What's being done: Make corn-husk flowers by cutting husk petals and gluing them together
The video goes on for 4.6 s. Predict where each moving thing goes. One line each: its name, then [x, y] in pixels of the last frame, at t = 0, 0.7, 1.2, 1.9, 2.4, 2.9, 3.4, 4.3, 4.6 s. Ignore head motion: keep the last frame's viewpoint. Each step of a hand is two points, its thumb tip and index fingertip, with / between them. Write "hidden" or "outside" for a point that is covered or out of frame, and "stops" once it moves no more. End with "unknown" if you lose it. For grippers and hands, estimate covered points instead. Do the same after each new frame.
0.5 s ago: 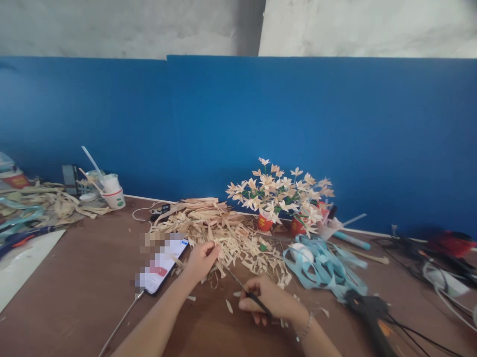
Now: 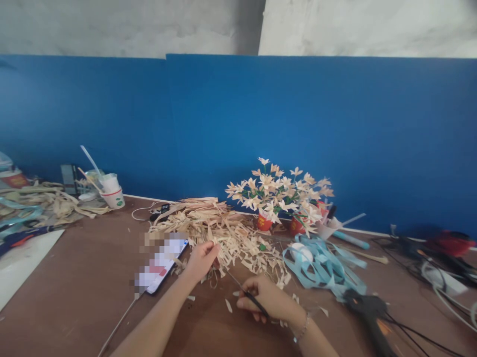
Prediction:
black-handled scissors: [245, 292] [245, 290] [245, 288] [245, 283] [244, 282] [243, 283] [243, 284] [258, 266] [252, 269]
small corn-husk piece: [217, 252] [218, 250] [218, 249] [218, 244] [217, 244] [216, 243] [217, 244] [238, 267] [238, 269]
left hand: [220, 246]/[217, 258] [220, 245]/[218, 256] [221, 243]/[219, 253] [221, 242]/[221, 253] [223, 245]/[223, 254] [222, 245]/[221, 253] [223, 245]/[221, 252] [237, 257]/[230, 271] [241, 263]/[236, 270]
right hand: [239, 304]/[241, 305] [240, 303]/[242, 304] [238, 299]/[243, 301] [234, 294]/[241, 295] [233, 293]/[240, 295] [231, 292]/[239, 296] [235, 296]/[240, 296] [248, 273]/[249, 274] [241, 272]/[248, 282]

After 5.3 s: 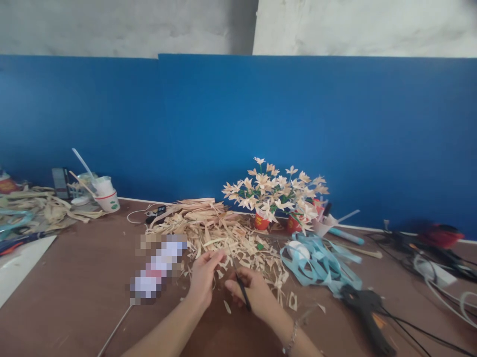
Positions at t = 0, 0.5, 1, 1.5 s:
black-handled scissors: [238, 278] [239, 278] [245, 273] [250, 268]
small corn-husk piece: [221, 254] [221, 255] [235, 274] [238, 269]
left hand: [223, 251]/[222, 258] [224, 251]/[223, 258] [239, 273]/[236, 276] [237, 264]/[235, 267]
right hand: [225, 285]/[231, 287] [224, 279]/[234, 288] [232, 276]/[238, 280] [238, 268]/[241, 278]

